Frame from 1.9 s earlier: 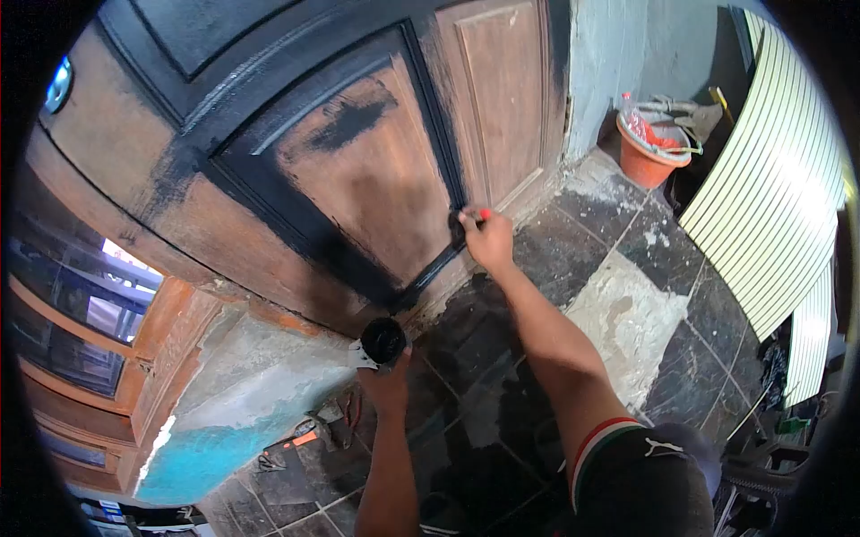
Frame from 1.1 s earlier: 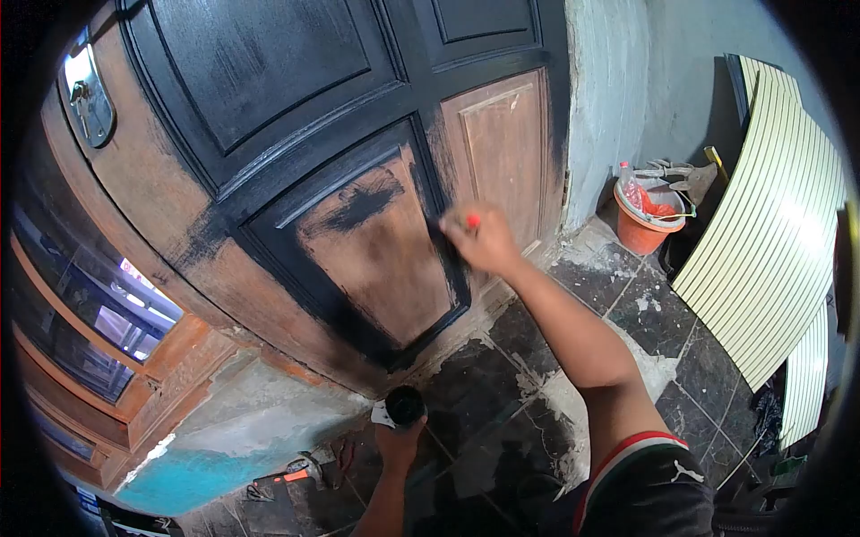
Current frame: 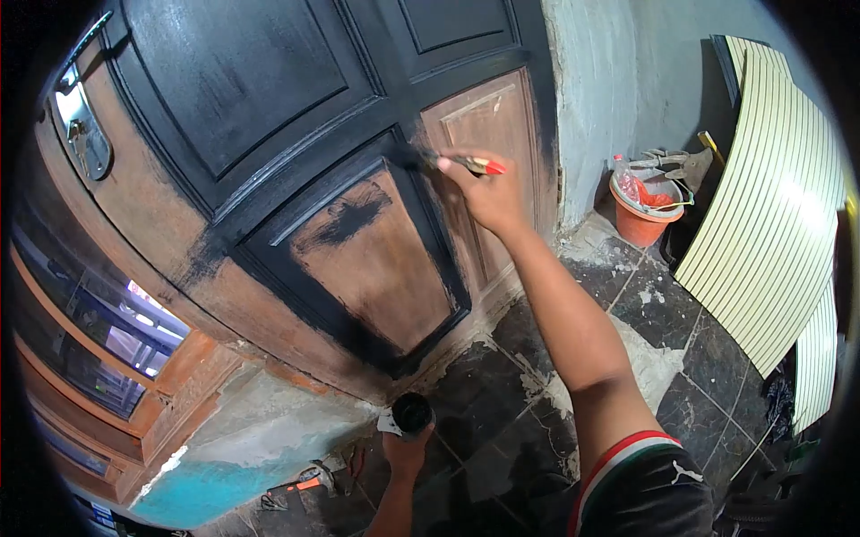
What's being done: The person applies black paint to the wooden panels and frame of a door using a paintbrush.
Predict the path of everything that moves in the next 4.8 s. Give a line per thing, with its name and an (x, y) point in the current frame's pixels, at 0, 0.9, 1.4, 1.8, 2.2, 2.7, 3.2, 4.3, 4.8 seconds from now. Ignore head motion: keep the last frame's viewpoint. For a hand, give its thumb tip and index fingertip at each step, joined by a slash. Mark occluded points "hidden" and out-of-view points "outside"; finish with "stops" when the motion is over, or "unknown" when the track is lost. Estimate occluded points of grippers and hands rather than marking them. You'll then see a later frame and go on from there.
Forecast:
paintbrush with red-tipped handle: (457, 161) (446, 148) (451, 174) (460, 159) (439, 152) (434, 130) (429, 130) (424, 194) (427, 161)
small cup of black paint: (411, 413) (424, 347) (457, 356) (453, 358) (456, 353) (483, 339) (506, 348) (462, 376) (489, 392)
left hand: (433, 424)/(403, 408) (445, 359)/(413, 339) (480, 364)/(452, 349) (476, 369)/(441, 350) (483, 368)/(448, 343) (507, 351)/(478, 333) (525, 363)/(498, 342) (483, 391)/(452, 369) (506, 409)/(478, 385)
right hand: (438, 166)/(438, 163) (439, 147)/(442, 142) (432, 179)/(430, 175) (448, 159)/(449, 156) (426, 142)/(434, 165) (412, 116)/(424, 138) (403, 123)/(425, 143) (402, 191)/(408, 190) (408, 156)/(406, 147)

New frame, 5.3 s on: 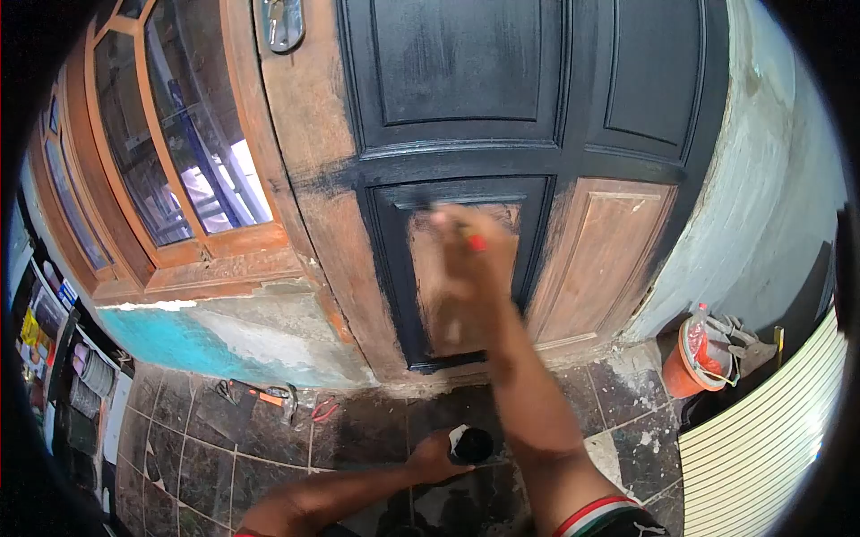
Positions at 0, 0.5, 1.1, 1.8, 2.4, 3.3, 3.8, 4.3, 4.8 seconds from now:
paintbrush with red-tipped handle: (465, 232) (453, 213) (430, 106) (526, 112) (574, 107) (465, 113) (350, 153) (575, 167) (537, 299)
small cup of black paint: (472, 446) (496, 437) (516, 423) (505, 418) (513, 415) (507, 413) (502, 415) (492, 433) (482, 443)
left hand: (473, 467)/(462, 428) (499, 460)/(489, 424) (516, 445)/(507, 410) (507, 441)/(495, 409) (511, 438)/(500, 410) (506, 433)/(498, 401) (506, 434)/(494, 394) (490, 455)/(482, 417) (482, 466)/(471, 431)
right hand: (441, 219)/(441, 208) (434, 192)/(437, 195) (428, 123)/(438, 118) (517, 112)/(533, 115) (554, 113)/(567, 114) (432, 118)/(447, 127) (346, 151)/(354, 156) (568, 157)/(573, 158) (528, 289)/(530, 283)

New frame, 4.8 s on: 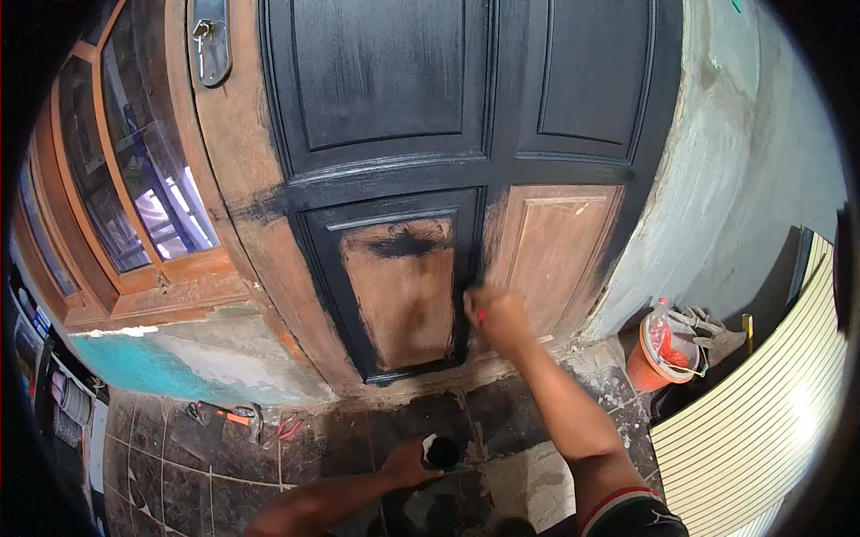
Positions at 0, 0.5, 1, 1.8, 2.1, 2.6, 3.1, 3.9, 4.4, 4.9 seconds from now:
paintbrush with red-tipped handle: (477, 310) (469, 367) (484, 326) (471, 365) (479, 338) (476, 357) (503, 362) (511, 312) (475, 350) (478, 330)
small cup of black paint: (441, 452) (438, 449) (433, 444) (404, 431) (415, 418) (425, 417) (443, 408) (416, 397) (423, 416) (434, 411)
left hand: (442, 475)/(429, 441) (442, 470)/(428, 430) (440, 465)/(429, 434) (422, 445)/(402, 424) (433, 428)/(409, 413) (443, 430)/(418, 414) (461, 420)/(436, 396) (438, 407)/(409, 388) (442, 426)/(415, 408) (453, 421)/(426, 404)
right hand: (467, 301)/(470, 295) (463, 362)/(463, 358) (473, 325)/(475, 315) (467, 364)/(466, 358) (469, 333)/(468, 325) (469, 355)/(469, 348) (499, 373)/(496, 367) (507, 314)/(504, 309) (470, 353)/(471, 348) (474, 330)/(473, 324)

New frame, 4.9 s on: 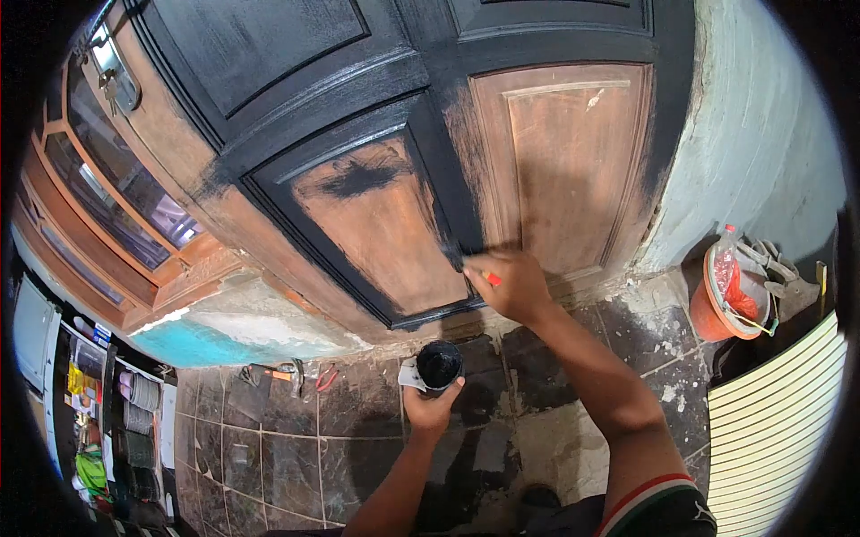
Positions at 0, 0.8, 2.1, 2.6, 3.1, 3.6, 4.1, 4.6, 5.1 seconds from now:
paintbrush with red-tipped handle: (476, 268) (462, 182) (486, 270) (507, 281) (493, 308) (490, 307) (508, 297) (494, 321) (490, 321)
small cup of black paint: (438, 365) (445, 366) (424, 398) (444, 400) (448, 402) stops
left hand: (459, 377)/(430, 356) (467, 381)/(440, 357) (444, 411)/(420, 391) (465, 413)/(438, 390) (468, 417)/(439, 391) (471, 416)/(445, 390) stops
right hand: (471, 269)/(469, 261) (440, 178)/(449, 171) (480, 272)/(481, 260) (497, 281)/(496, 274) (485, 309)/(488, 299) (484, 308)/(485, 298) (496, 295)/(497, 288) (487, 321)/(490, 312) (482, 322)/(483, 311)

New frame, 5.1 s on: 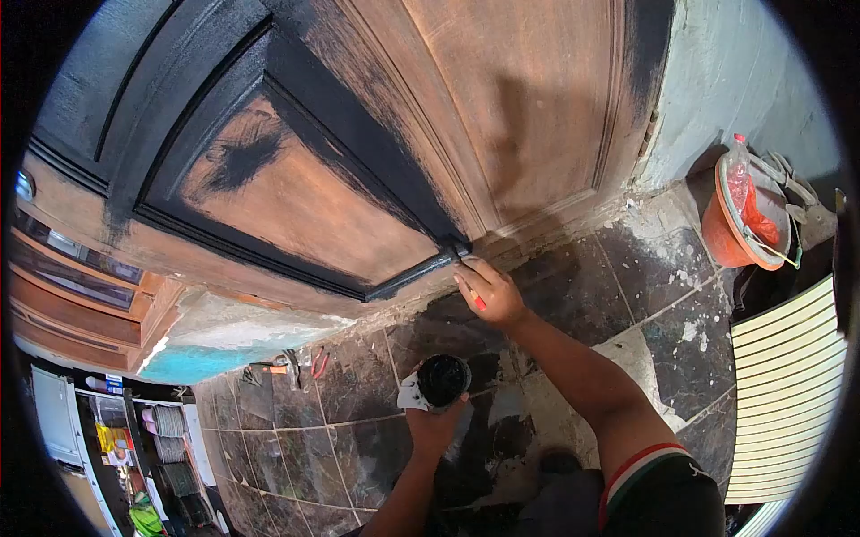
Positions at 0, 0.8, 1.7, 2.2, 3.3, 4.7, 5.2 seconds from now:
paintbrush with red-tipped handle: (468, 279) (483, 256) (462, 279) (449, 290) (467, 274) (439, 216) (468, 260)
right hand: (457, 283)/(457, 268) (469, 258)/(471, 252) (459, 288)/(457, 276) (452, 306)/(450, 294) (478, 308)/(475, 300) (417, 215)/(417, 202) (455, 260)/(454, 253)

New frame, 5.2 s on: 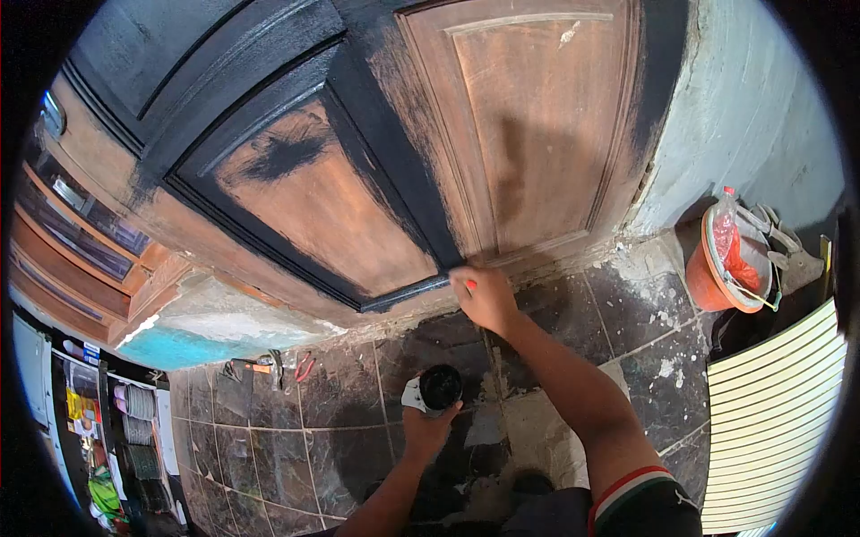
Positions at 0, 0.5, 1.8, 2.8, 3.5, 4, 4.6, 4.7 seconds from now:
paintbrush with red-tipped handle: (466, 282) (446, 267) (466, 302) (391, 164) (343, 294) (336, 359) (344, 366) (342, 365)
small cup of black paint: (439, 388) (429, 386) (443, 390) (374, 358) (367, 358) (363, 359) (359, 357) (355, 354)
left hand: (460, 400)/(435, 376) (451, 395)/(425, 371) (467, 406)/(438, 377) (389, 381)/(365, 347) (376, 381)/(362, 350) (373, 382)/(356, 343) stops
right hand: (455, 281)/(454, 274) (440, 266)/(439, 257) (466, 311)/(463, 297) (387, 155)/(359, 132) (335, 302)/(346, 295) (328, 369)/(336, 360) (341, 373)/(339, 363) (336, 370)/(331, 359)

